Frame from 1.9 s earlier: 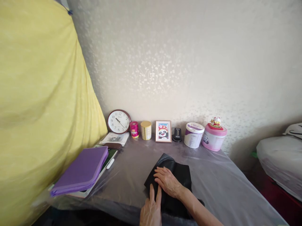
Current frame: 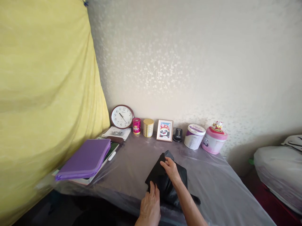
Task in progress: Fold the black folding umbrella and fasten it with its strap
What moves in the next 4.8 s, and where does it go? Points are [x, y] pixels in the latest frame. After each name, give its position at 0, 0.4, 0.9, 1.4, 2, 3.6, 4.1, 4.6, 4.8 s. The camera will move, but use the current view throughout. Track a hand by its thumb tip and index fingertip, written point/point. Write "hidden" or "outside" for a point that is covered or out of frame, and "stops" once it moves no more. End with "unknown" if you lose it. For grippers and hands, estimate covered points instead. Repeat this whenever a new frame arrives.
left hand: [151, 206]/[157, 185] [154, 202]/[155, 184] [163, 200]/[165, 182] [159, 205]/[160, 182] [155, 209]/[159, 180] [153, 208]/[156, 181] [157, 206]/[156, 185] [159, 197]/[158, 184] [162, 201]/[162, 178]
right hand: [161, 161]/[161, 158] [158, 165]/[159, 160] [156, 166]/[153, 167] [156, 173]/[152, 173] [160, 158]/[159, 162] [170, 162]/[169, 160] [160, 163]/[161, 158] [156, 166]/[154, 170] [156, 167]/[153, 171]

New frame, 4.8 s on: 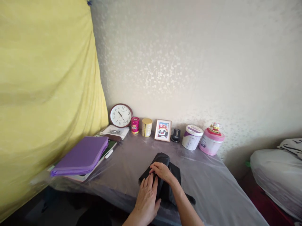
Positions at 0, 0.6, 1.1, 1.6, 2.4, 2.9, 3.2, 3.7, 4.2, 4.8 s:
left hand: [157, 200]/[158, 177] [149, 208]/[155, 178] [150, 208]/[155, 177] [148, 204]/[156, 177] [149, 202]/[155, 176] [148, 204]/[155, 177] [150, 205]/[155, 178] [150, 200]/[153, 182] [159, 191]/[161, 178] [153, 205]/[156, 177]
right hand: [152, 166]/[149, 170] [155, 168]/[151, 168] [164, 154]/[163, 153] [182, 171]/[180, 173] [179, 169]/[176, 173] [172, 161]/[170, 163] [163, 157]/[163, 156] [157, 160]/[156, 157] [156, 164]/[152, 162] [160, 167]/[157, 162]

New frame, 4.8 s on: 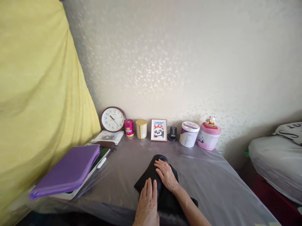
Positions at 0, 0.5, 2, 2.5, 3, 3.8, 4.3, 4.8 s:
black folding umbrella: [158, 181] [157, 181] [173, 184] [162, 180] [164, 181] stops
left hand: [153, 213]/[155, 182] [143, 214]/[151, 179] [146, 200]/[150, 176] [148, 201]/[146, 175] [149, 205]/[148, 177] [150, 207]/[150, 178] [151, 210]/[151, 185] [149, 204]/[149, 189]

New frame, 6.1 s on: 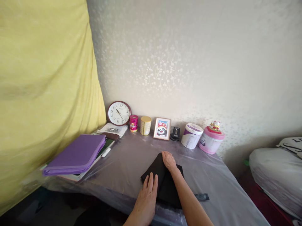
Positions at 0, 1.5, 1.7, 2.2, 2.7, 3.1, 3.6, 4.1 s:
left hand: [145, 204]/[156, 176] [145, 204]/[153, 177] [146, 203]/[153, 181] [148, 193]/[150, 183] [155, 192]/[157, 178] [151, 193]/[155, 176] stops
right hand: [163, 153]/[161, 153] [159, 158]/[158, 158] [155, 159]/[155, 158] [154, 160]/[152, 162] [150, 166]/[146, 168] [152, 167]/[148, 168] [157, 155]/[153, 157] [181, 161]/[180, 160]

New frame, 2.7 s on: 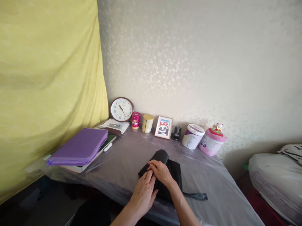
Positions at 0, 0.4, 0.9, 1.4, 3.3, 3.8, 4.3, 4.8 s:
left hand: [155, 189]/[158, 175] [151, 189]/[156, 173] [151, 189]/[155, 173] [151, 189]/[156, 173] [145, 202]/[152, 176] [148, 190]/[147, 177] [155, 187]/[158, 175] [153, 185]/[154, 171]
right hand: [151, 164]/[147, 165] [153, 164]/[149, 165] [158, 153]/[154, 155] [181, 160]/[181, 160] [159, 156]/[159, 156] [153, 158]/[151, 162] [150, 162]/[147, 167] [156, 161]/[152, 161]

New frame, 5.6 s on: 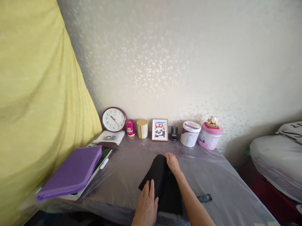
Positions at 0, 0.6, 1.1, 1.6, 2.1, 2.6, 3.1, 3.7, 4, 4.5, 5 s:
left hand: [154, 197]/[152, 181] [156, 198]/[153, 181] [147, 209]/[152, 181] [148, 211]/[151, 181] [149, 210]/[151, 186] [149, 205]/[146, 185] [155, 200]/[155, 183] [152, 200]/[152, 182] [151, 205]/[151, 181] stops
right hand: [167, 154]/[164, 154] [178, 177]/[176, 179] [174, 177]/[174, 178] [164, 166]/[164, 162] [154, 166]/[156, 162] [152, 169]/[149, 171] [150, 172]/[147, 175] [152, 167]/[148, 168] [154, 159]/[151, 161] [176, 164]/[174, 162] [172, 170]/[170, 167]

